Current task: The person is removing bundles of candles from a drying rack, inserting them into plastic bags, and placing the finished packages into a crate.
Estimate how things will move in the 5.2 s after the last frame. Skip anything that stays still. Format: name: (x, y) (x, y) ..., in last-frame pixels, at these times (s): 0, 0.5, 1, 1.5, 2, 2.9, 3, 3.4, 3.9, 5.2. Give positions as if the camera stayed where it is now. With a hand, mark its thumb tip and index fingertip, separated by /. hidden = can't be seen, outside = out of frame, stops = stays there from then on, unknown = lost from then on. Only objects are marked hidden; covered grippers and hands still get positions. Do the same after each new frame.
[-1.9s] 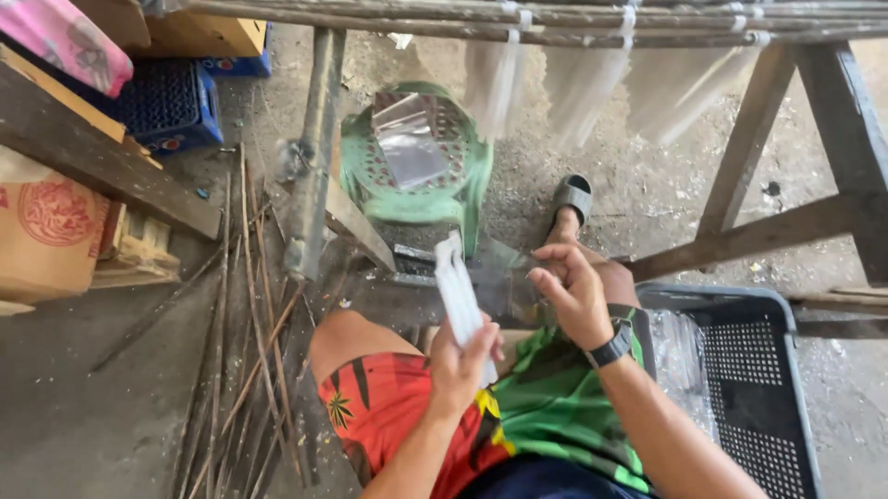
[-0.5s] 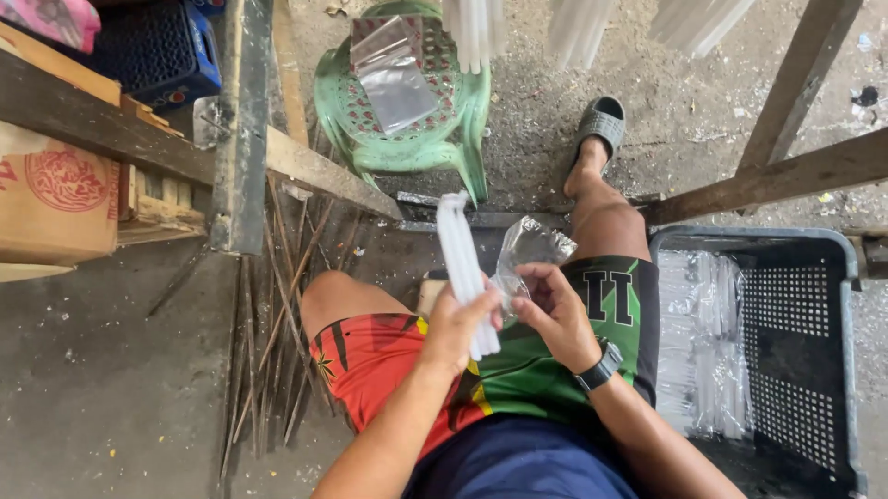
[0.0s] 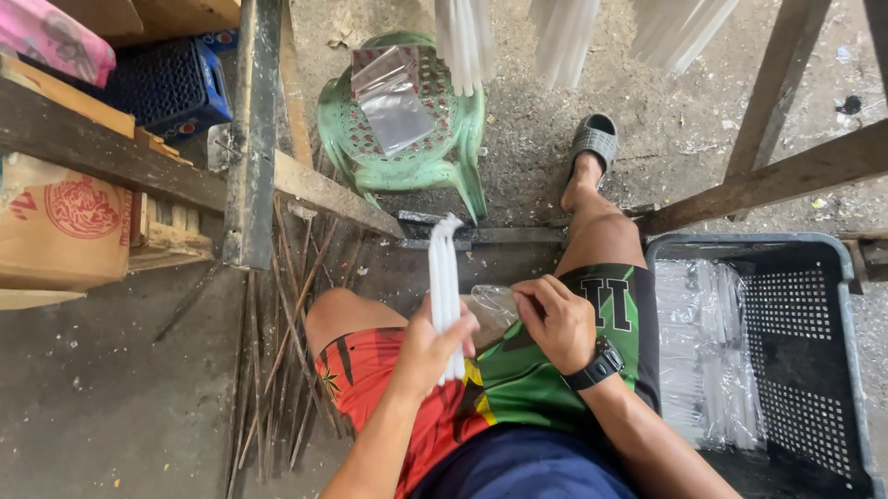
bundle of white candles: (445, 298) (486, 367) (493, 330) (502, 303) (578, 329) (761, 359) (781, 369) (797, 365) (772, 345) (733, 306)
clear plastic bag: (494, 308) (508, 253) (506, 275) (509, 279) (582, 315) (763, 356) (780, 367) (795, 362) (767, 347) (732, 306)
left hand: (475, 319)/(468, 312) (507, 386)/(508, 377) (501, 318)/(514, 320) (475, 301)/(506, 308) (528, 332)/(569, 343) (621, 391)/(614, 380) (636, 382)/(627, 383) (672, 394)/(662, 386) (691, 374)/(671, 369) unknown
right hand: (516, 294)/(514, 292) (501, 287)/(495, 280) (503, 296)/(496, 297) (495, 316)/(488, 318) (604, 309)/(567, 301) (717, 350)/(689, 314) (736, 363)/(703, 314) (755, 362)/(726, 328) (749, 343)/(721, 321) (716, 334)/(726, 334)

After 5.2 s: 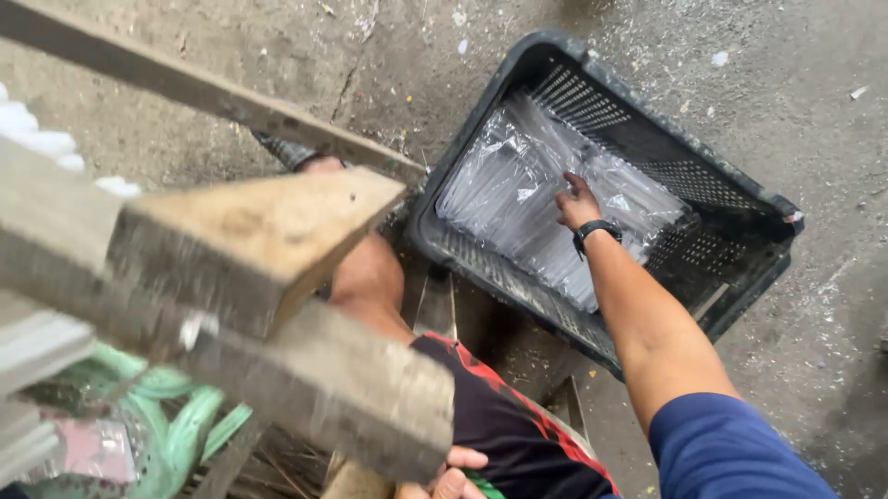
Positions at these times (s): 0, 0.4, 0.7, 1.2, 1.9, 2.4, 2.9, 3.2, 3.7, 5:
bundle of white candles: (544, 155) (547, 134) (546, 140) (543, 190) hidden hidden hidden hidden hidden hidden
clear plastic bag: (544, 155) (550, 137) (548, 142) (547, 193) hidden hidden hidden hidden hidden hidden
right hand: (558, 195)/(567, 176) (579, 155)/(593, 140) (590, 174)/(604, 160) (435, 349)/(418, 319) outside outside outside outside outside outside

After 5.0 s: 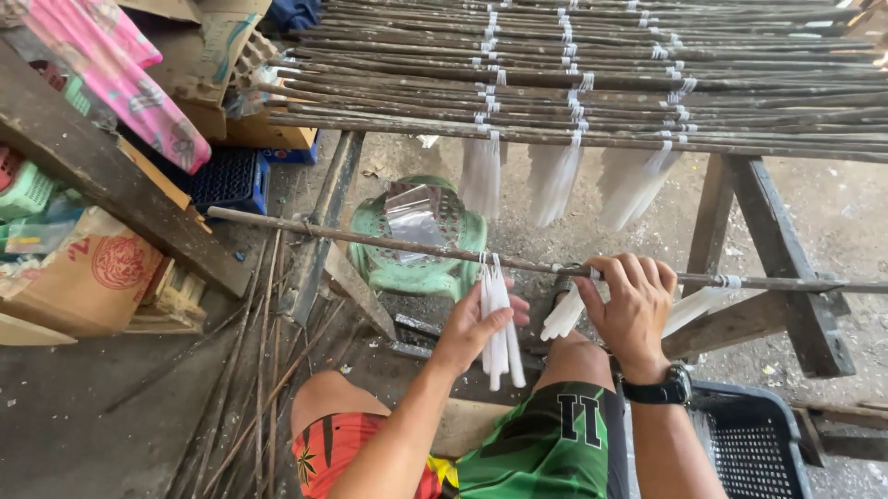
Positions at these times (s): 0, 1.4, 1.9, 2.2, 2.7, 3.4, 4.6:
long wooden rod: (555, 269) (544, 260) (540, 234) (538, 228) (529, 238) (514, 262) (514, 262)
bundle of white candles: (498, 326) (489, 348) (450, 324) (321, 272) (238, 331) (414, 342) (398, 329)
bundle of white candles: (566, 310) (570, 307) (573, 305) (575, 305) (560, 300) (544, 284) (544, 284)
bundle of white candles: (694, 308) (703, 306) (707, 302) (708, 301) (700, 294) (659, 301) (659, 301)
left hand: (513, 313)/(509, 285) (502, 357)/(522, 341) (470, 343)/(481, 326) (330, 271)/(341, 262) (258, 365)/(275, 357) (433, 347)/(436, 347) (427, 341)/(430, 337)
right hand: (574, 279)/(590, 269) (583, 269)/(596, 261) (592, 262)/(604, 251) (592, 258)/(609, 253) (575, 266)/(592, 257) (449, 292)/(447, 296) (447, 235)/(445, 247)

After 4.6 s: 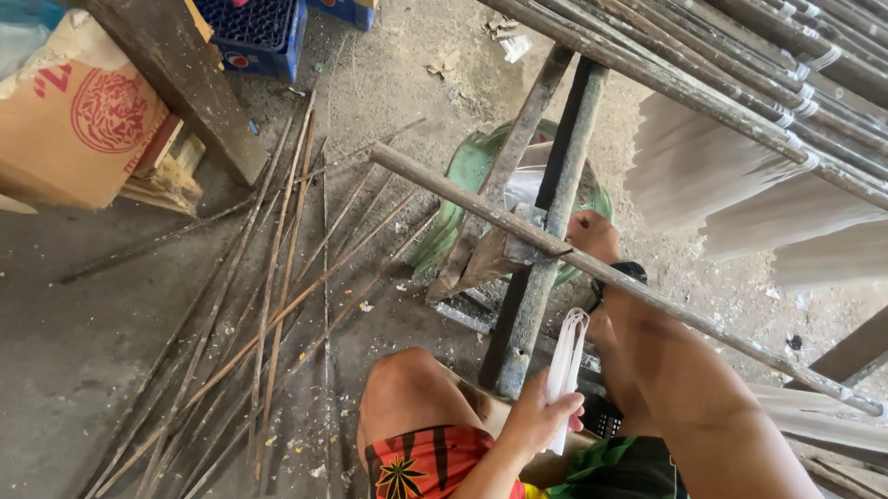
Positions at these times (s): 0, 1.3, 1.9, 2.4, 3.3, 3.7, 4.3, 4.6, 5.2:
bundle of white candles: (563, 381) (555, 377) (521, 363) (639, 458) (654, 470) (628, 450) outside outside outside
clear plastic bag: (544, 194) (581, 172) (595, 321) (660, 484) outside outside (709, 491) (698, 485) (705, 464)
left hand: (581, 395)/(563, 373) (574, 389)/(565, 374) (545, 375)/(531, 359) (658, 498)/(643, 468) outside/(654, 483) (657, 486)/(637, 465) outside outside outside
right hand: (577, 222)/(571, 238) (609, 157)/(602, 155) (620, 309)/(620, 307) (661, 470)/(661, 464) outside outside outside/(708, 485) outside/(690, 481) (690, 488)/(675, 470)

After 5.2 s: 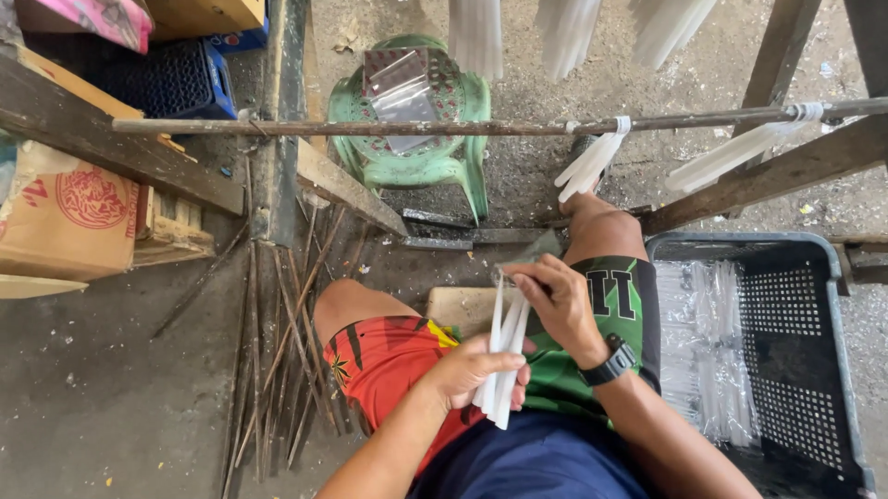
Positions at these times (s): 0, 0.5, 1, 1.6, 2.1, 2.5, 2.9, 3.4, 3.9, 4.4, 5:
bundle of white candles: (504, 352) (497, 318) (507, 283) (632, 324) (720, 343) (750, 356) (765, 348) (750, 316) (743, 304) (738, 310) (732, 309)
clear plastic bag: (524, 258) (508, 291) (511, 270) (638, 321) (725, 342) (744, 359) (759, 355) (741, 320) (737, 305) (731, 311) (731, 310)
left hand: (521, 361)/(527, 349) (481, 283)/(499, 296) (484, 303)/(500, 294) (584, 356)/(577, 340) (649, 374)/(634, 366) (679, 374)/(668, 367) (689, 358)/(666, 352) (694, 337)/(673, 348) (699, 330)/(679, 344) (693, 330)/(674, 345) (614, 364)/(612, 383)
right hand: (515, 282)/(503, 273) (498, 298)/(491, 297) (501, 367)/(491, 351) (651, 321)/(630, 290) (742, 347)/(716, 314) (755, 351)/(725, 328) (757, 343)/(739, 331) (754, 320)/(737, 306) (748, 305)/(734, 296) (737, 308)/(728, 302) (733, 295)/(736, 300)

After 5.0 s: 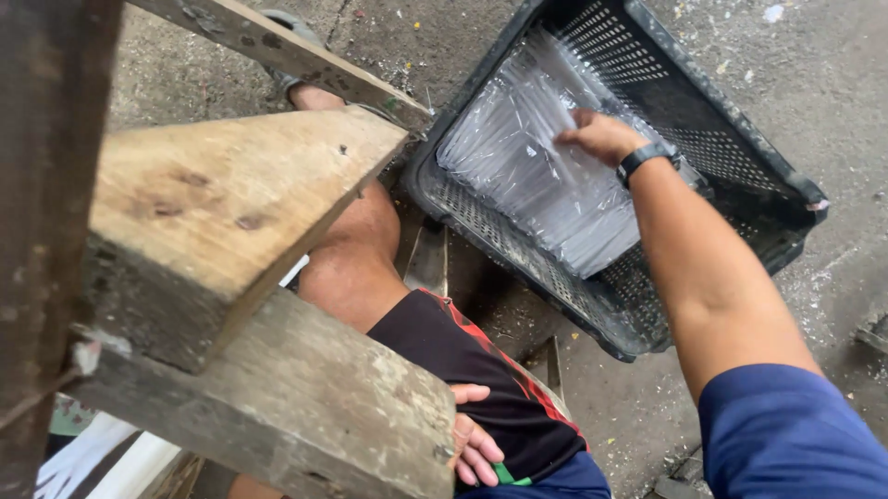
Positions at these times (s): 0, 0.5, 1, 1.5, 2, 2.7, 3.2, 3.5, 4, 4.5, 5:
long wooden rod: (44, 222) (44, 222) (44, 222) (44, 222) (44, 222) (89, 379) outside stops
bundle of white candles: (569, 146) (617, 145) (639, 142) hidden hidden hidden hidden hidden hidden hidden hidden
clear plastic bag: (569, 148) (619, 148) (642, 145) hidden hidden hidden hidden hidden hidden hidden hidden
bundle of white candles: (128, 464) (128, 464) (128, 464) (128, 464) (143, 461) outside outside outside outside outside outside
right hand: (553, 140)/(569, 115) (576, 152)/(581, 140) (574, 129)/(593, 116) (526, 228)/(520, 216) outside outside outside outside outside outside outside

